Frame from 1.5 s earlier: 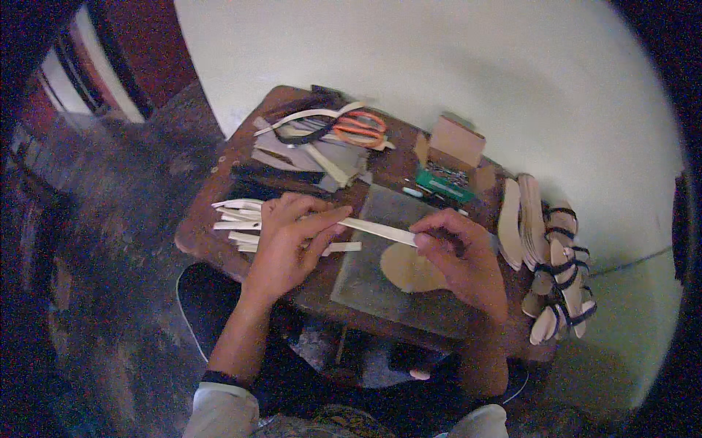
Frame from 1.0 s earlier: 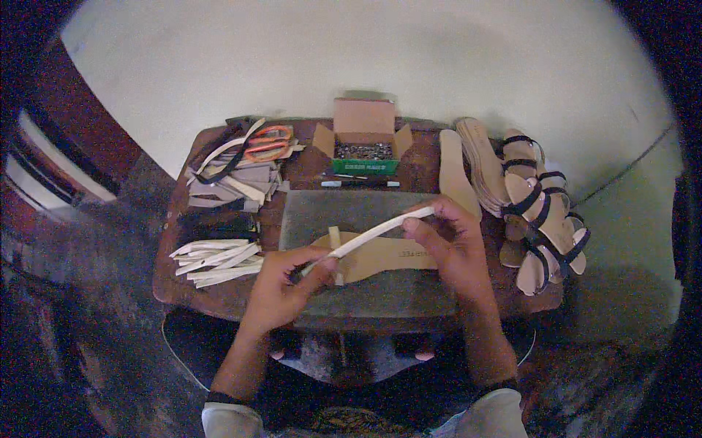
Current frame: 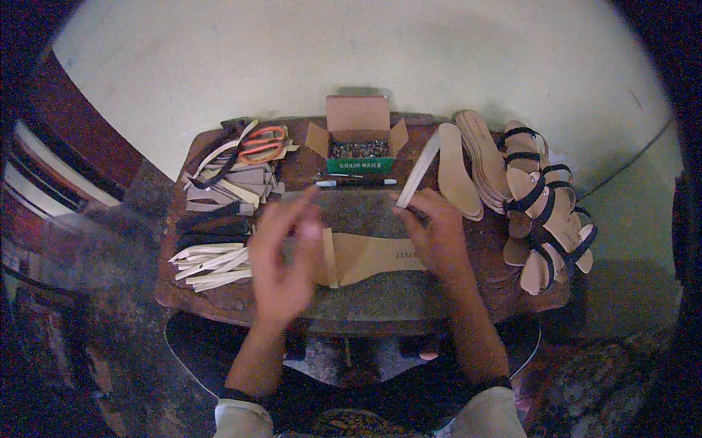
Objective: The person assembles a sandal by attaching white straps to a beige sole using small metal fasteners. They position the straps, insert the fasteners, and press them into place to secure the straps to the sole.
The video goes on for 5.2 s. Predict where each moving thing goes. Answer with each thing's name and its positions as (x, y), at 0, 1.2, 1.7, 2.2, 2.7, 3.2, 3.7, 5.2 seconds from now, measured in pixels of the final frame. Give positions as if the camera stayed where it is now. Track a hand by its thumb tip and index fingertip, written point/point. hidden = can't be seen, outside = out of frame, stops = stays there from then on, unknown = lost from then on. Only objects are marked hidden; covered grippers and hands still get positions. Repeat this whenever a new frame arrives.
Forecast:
white strap: (420, 170) (365, 188) (359, 186) (356, 190) (329, 186) (330, 185) (330, 184) (340, 182)
left hand: (320, 225)/(315, 195) (350, 253)/(349, 233) (350, 252)/(352, 231) (349, 253)/(349, 236) (333, 243)/(331, 226) (335, 246)/(333, 227) (334, 244)/(332, 226) (335, 249)/(336, 216)
right hand: (402, 214)/(397, 198) (362, 232)/(361, 215) (359, 236)/(360, 225) (360, 237)/(359, 227) (366, 141)/(367, 135) (357, 147)/(353, 140) (346, 149)/(341, 142) (391, 207)/(392, 208)

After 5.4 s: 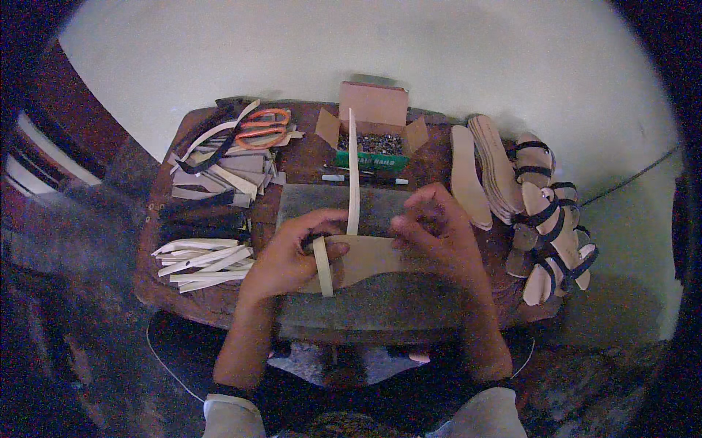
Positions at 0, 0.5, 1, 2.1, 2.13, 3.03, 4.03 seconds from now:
white strap: (354, 178) (359, 179) (360, 179) (364, 178) (365, 178) (362, 179) (360, 202)
small metal nail: (392, 230) (364, 240) (357, 251) stops
left hand: (346, 252)/(348, 218) (350, 253)/(351, 219) (350, 250)/(355, 218) (349, 252)/(356, 222) (349, 252)/(356, 222) (347, 252)/(354, 224) (347, 254)/(347, 237)
right hand: (401, 217)/(402, 215) (372, 245)/(371, 233) (369, 258)/(367, 246) (370, 255)/(372, 244) (370, 255)/(372, 244) (364, 257)/(368, 233) (365, 256)/(372, 241)

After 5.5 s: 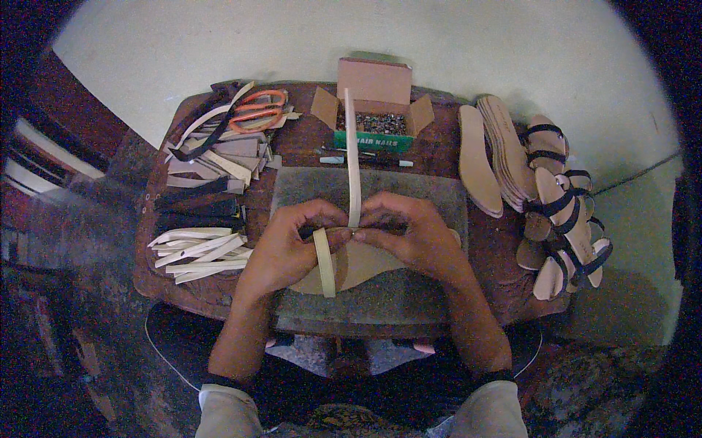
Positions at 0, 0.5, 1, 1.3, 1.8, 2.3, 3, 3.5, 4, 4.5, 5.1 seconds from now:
white strap: (353, 164) (384, 205) (356, 164) (355, 163) (366, 169) (353, 165) (346, 166) (364, 173) (354, 168) (370, 258) (358, 228)
beige sandal sole with toe strap: (369, 257) (369, 258) (370, 257) (368, 258) (369, 260) (370, 260) (370, 263) (369, 265) (374, 264) (377, 223) (374, 206)
left hand: (348, 237)/(345, 227) (347, 237)/(346, 229) (348, 238)/(345, 228) (348, 238)/(345, 229) (347, 238)/(344, 234) (347, 240)/(344, 236) (348, 245)/(344, 238) (347, 247)/(344, 238) (350, 248)/(348, 239) (337, 217)/(338, 213) (326, 201)/(327, 199)
right hand: (361, 240)/(362, 220) (360, 239)/(362, 224) (362, 238)/(362, 223) (363, 237)/(364, 223) (362, 240)/(366, 225) (360, 242)/(363, 226) (359, 242)/(360, 227) (357, 244)/(365, 230) (366, 231)/(358, 198) (383, 299)/(370, 254) (383, 268)/(386, 256)

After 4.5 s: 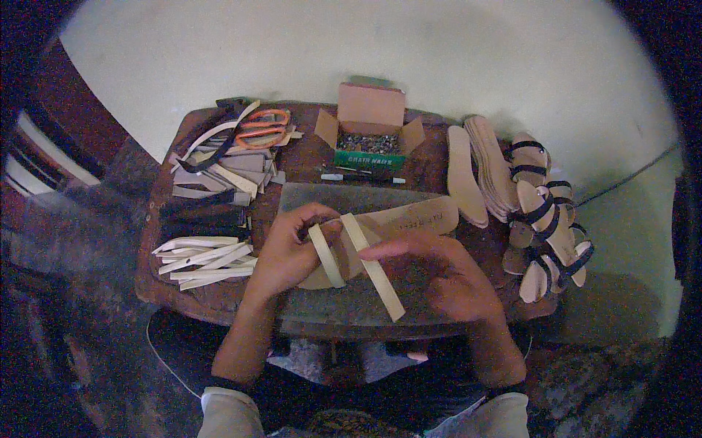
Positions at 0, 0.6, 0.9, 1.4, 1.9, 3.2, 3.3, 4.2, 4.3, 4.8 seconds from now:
white strap: (371, 263) (358, 238) (363, 226) (382, 239) (355, 284) (374, 267) (375, 267) (373, 266) (374, 266) (365, 265)
beige sandal sole with toe strap: (375, 233) (373, 218) (375, 198) (394, 187) (333, 227) (324, 234) (323, 229) (324, 233) (325, 234) (319, 229)
left hand: (339, 228)/(339, 224) (329, 213)/(330, 212) (328, 209)/(327, 203) (358, 287)/(360, 215) (350, 254)/(353, 237) (356, 253)/(352, 232) (355, 251)/(351, 230) (354, 251)/(357, 227) (356, 253)/(360, 231) (351, 245)/(353, 223)
right hand: (385, 296)/(373, 258) (380, 274)/(383, 264) (382, 253)/(395, 241) (406, 242)/(413, 230) (380, 261)/(375, 250) (377, 244)/(381, 232) (379, 243)/(381, 232) (382, 241)/(382, 229) (382, 242)/(382, 230) (381, 249)/(381, 228)

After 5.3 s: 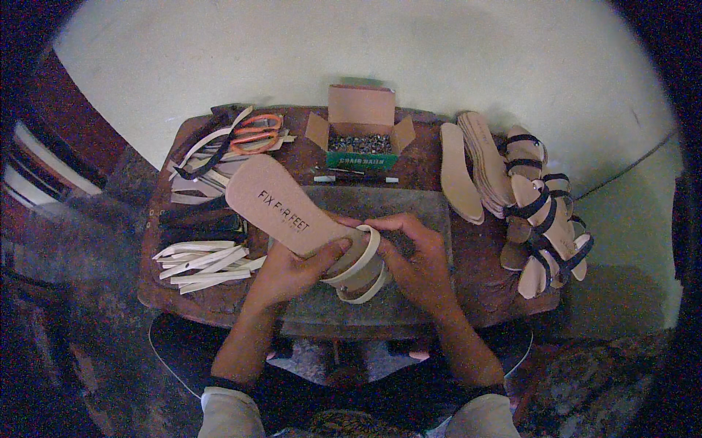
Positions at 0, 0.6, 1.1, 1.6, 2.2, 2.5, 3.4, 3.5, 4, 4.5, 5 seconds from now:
white strap: (363, 261) (365, 263) (339, 234) (331, 231) (336, 233) stops
beige sandal sole with toe strap: (313, 231) (317, 235) (292, 214) stops
left hand: (344, 245)/(348, 225) (348, 250)/(355, 228) (323, 217)/(325, 204) (315, 214)/(316, 202) (318, 217)/(319, 204) unknown
right hand: (377, 242)/(373, 225) (372, 240)/(375, 230) (399, 188)/(400, 176) (357, 142)/(359, 136) (349, 144)/(348, 135) (348, 144)/(349, 135) (354, 140)/(359, 132) (351, 142)/(355, 134) (351, 144)/(347, 136) (355, 146)/(354, 141) (352, 138)/(358, 133)

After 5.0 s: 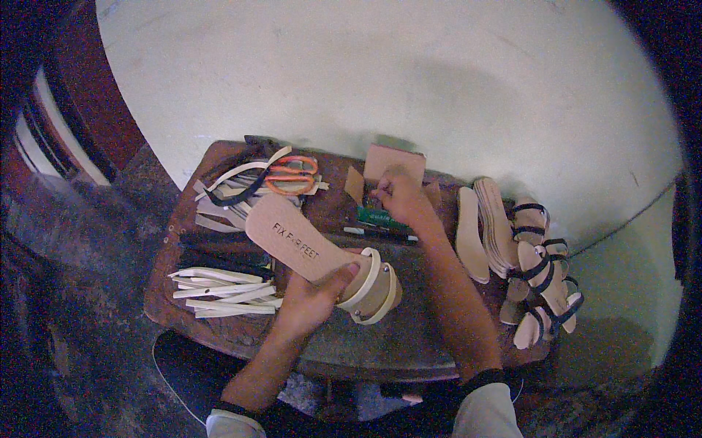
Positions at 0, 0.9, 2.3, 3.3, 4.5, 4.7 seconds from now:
white strap: (367, 285) (371, 285) (376, 289) (379, 297) stops
beige sandal sole with toe strap: (324, 261) (326, 265) (330, 267) (331, 274) (336, 278) (335, 278)
small metal nail: (373, 193) hidden hidden (370, 276) stops
left hand: (355, 268)/(356, 254) (358, 272)/(359, 258) (361, 275)/(358, 261) (367, 282)/(360, 267) (361, 284)/(358, 271) (360, 285)/(357, 271)
right hand: (378, 192)/(383, 189) (380, 277)/(378, 266) (377, 278)/(375, 268) (376, 283)/(374, 263) (372, 282)/(376, 275) (371, 281)/(375, 276)

